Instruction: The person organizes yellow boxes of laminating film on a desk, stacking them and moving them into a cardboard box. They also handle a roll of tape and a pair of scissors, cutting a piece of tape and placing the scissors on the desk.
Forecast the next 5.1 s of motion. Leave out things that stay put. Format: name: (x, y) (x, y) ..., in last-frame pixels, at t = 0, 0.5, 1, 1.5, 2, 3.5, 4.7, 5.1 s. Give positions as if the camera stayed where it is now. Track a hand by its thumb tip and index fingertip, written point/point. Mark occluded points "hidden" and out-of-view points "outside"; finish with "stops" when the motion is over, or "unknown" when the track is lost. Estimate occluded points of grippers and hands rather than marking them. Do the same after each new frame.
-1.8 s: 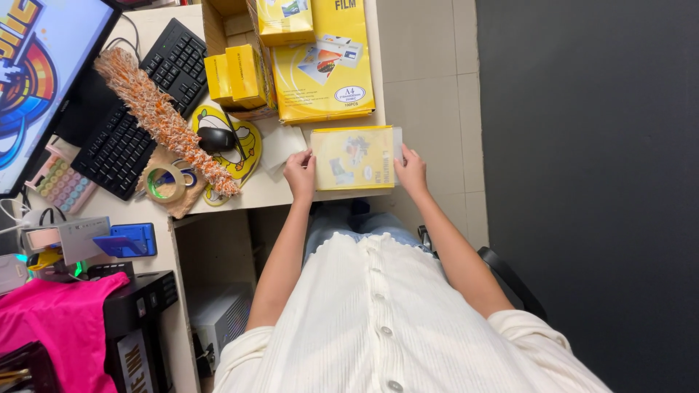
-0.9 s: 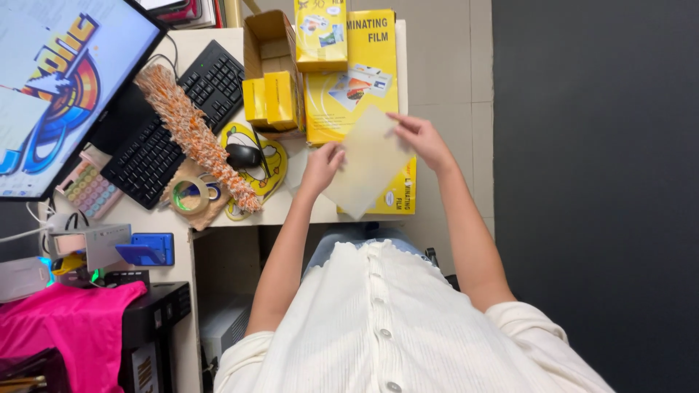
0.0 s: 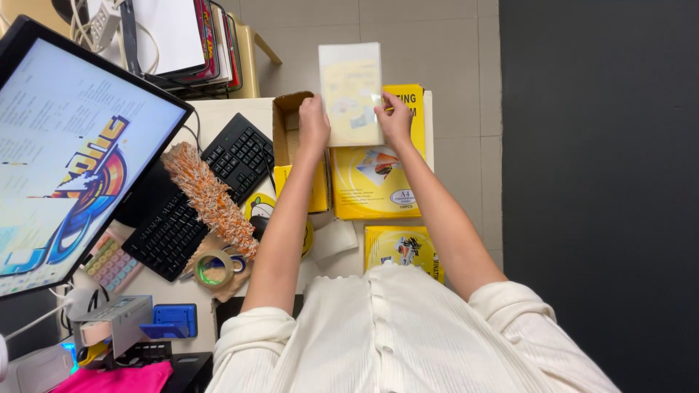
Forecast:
translucent laminating film sheet: (352, 94) (354, 90) (401, 122) (368, 225) (327, 267) (277, 238) stops
medium yellow laminating film box: (353, 93) (353, 93) (353, 93) (353, 93) (353, 93) (368, 114) (401, 176) (398, 188)
left hand: (321, 112)/(321, 96) (330, 112)/(320, 90) (366, 143)/(365, 129) (339, 236)/(338, 225) (300, 281)/(302, 266) (362, 157)/(353, 138) (390, 191)/(383, 160) (400, 207)/(399, 180)
right hand: (375, 109)/(382, 92) (378, 106)/(384, 91) (419, 151)/(417, 142) (399, 232)/(396, 224) (358, 268)/(354, 255) (393, 141)/(398, 129) (410, 190)/(436, 153) (425, 200)/(421, 185)

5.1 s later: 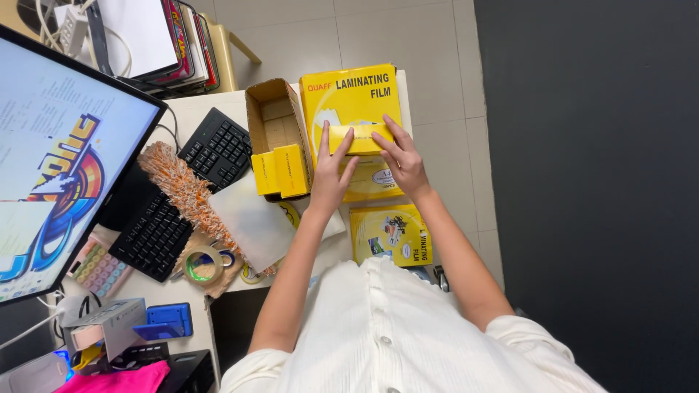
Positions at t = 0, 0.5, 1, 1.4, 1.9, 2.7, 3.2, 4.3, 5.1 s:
left hand: (357, 159)/(352, 130) (351, 161)/(348, 133) (347, 157)/(342, 134) (352, 156)/(336, 133) (351, 152)/(335, 130) (367, 160)/(345, 135) (359, 158)/(340, 131) (355, 154)/(341, 129) (351, 152)/(345, 126)
right hand: (381, 151)/(374, 135) (377, 159)/(366, 144) (373, 159)/(364, 143) (377, 164)/(366, 143) (386, 159)/(382, 151) (382, 157)/(392, 153) (380, 159)/(391, 156) (378, 161)/(389, 157) (369, 160)/(371, 151)

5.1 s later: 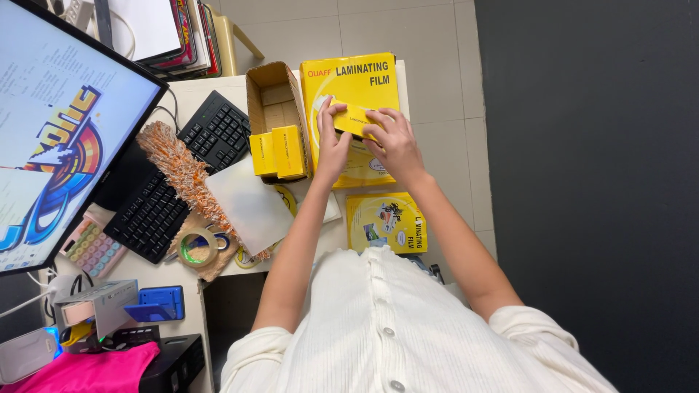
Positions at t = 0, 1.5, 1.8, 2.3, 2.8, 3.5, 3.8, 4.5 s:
left hand: (348, 134)/(344, 108) (357, 137)/(336, 99) (358, 139)/(337, 100) (354, 137)/(334, 98) (353, 138)/(335, 97) (353, 136)/(325, 101) (346, 125)/(332, 99) (350, 130)/(331, 105)
right hand: (366, 142)/(369, 132) (363, 132)/(361, 120) (377, 112)/(373, 104) (352, 133)/(348, 123) (351, 136)/(346, 127) (369, 141)/(352, 126) (359, 150)/(352, 127) (372, 140)/(359, 128)

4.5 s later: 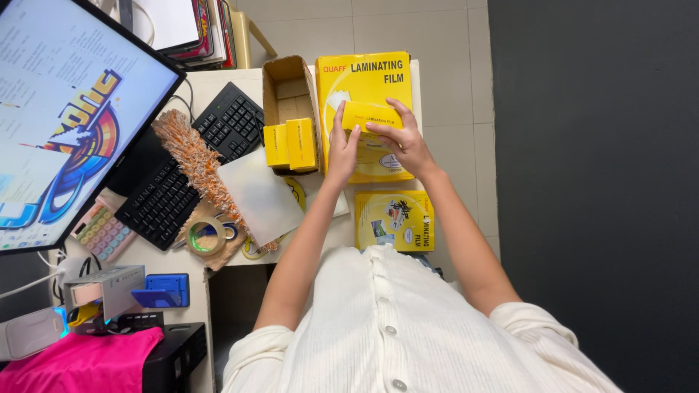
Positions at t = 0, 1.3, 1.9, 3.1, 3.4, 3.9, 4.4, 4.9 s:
medium yellow laminating film box: (370, 123) (335, 184) stops
roll of clear tape: (205, 236) (205, 236) (205, 236) (138, 281) (119, 299) (85, 333) (69, 366) (72, 368)
left hand: (359, 128)/(342, 102) (285, 246)/(286, 238) (219, 264)/(208, 256) (106, 313)/(115, 284) (82, 317)/(97, 295) (81, 366)/(51, 330) outside/(45, 363) outside
right hand: (381, 139)/(370, 126) (290, 265)/(267, 255) (236, 265)/(229, 255) (131, 294)/(125, 294) (122, 325)/(99, 310) (91, 352)/(87, 340) (80, 386)/(65, 378) (89, 367)/(78, 348)

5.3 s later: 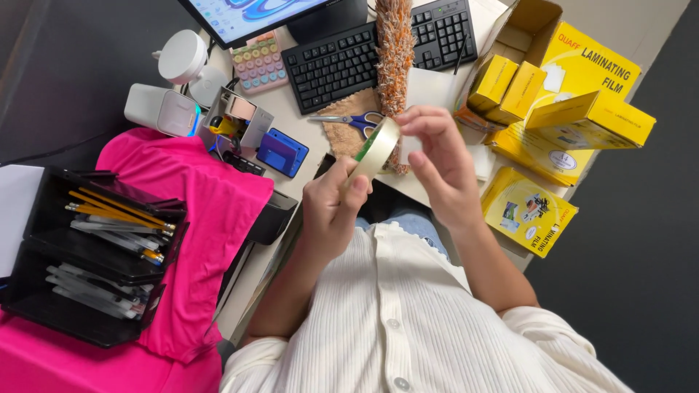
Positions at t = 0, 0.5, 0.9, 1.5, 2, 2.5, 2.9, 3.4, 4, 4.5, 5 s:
roll of clear tape: (372, 153) (377, 160) (378, 163) (379, 220) (372, 230) (378, 227) (382, 225) (393, 209) (385, 186) (379, 132) (361, 115)
left hand: (361, 176)/(363, 187) (393, 213)/(390, 187) (401, 214)/(393, 180) (366, 186)/(355, 195) (354, 161)/(352, 190) (370, 185)/(354, 201) (376, 178)/(361, 197) (402, 180)/(377, 200) (386, 149)/(369, 165) (386, 142)/(350, 96) (394, 142)/(382, 129)
right hand: (408, 155)/(407, 136) (405, 185)/(390, 184) (414, 203)/(367, 173) (397, 229)/(396, 236) (408, 250)/(373, 258) (395, 224)/(377, 243) (404, 225)/(375, 242) (409, 207)/(372, 204) (399, 183)/(370, 185) (404, 147)/(378, 135) (396, 133)/(409, 105)

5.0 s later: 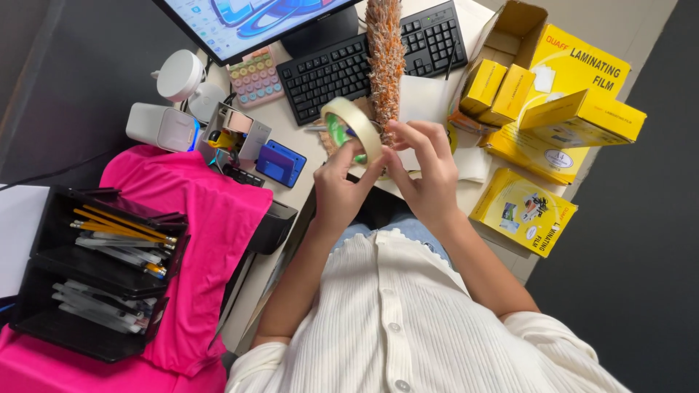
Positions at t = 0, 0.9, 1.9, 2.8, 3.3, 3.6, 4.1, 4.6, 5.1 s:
roll of clear tape: (351, 132) (353, 135) (333, 139) (305, 190) (316, 219) (312, 224) (310, 233) (297, 227) (293, 224)
left hand: (384, 156)/(372, 144) (383, 164)/(371, 150) (357, 155)/(346, 143) (308, 197)/(306, 182) (313, 213)/(326, 212) (309, 217)/(322, 213) (302, 222)/(317, 217) (286, 215)/(300, 211) (283, 212)/(297, 208)
right hand: (385, 149)/(395, 122) (388, 150)/(394, 142) (370, 160)/(370, 128) (314, 212)/(309, 203) (287, 199)/(285, 195) (278, 190)/(277, 186) (262, 212)/(258, 205) (241, 191)/(234, 185) (236, 187)/(230, 182)

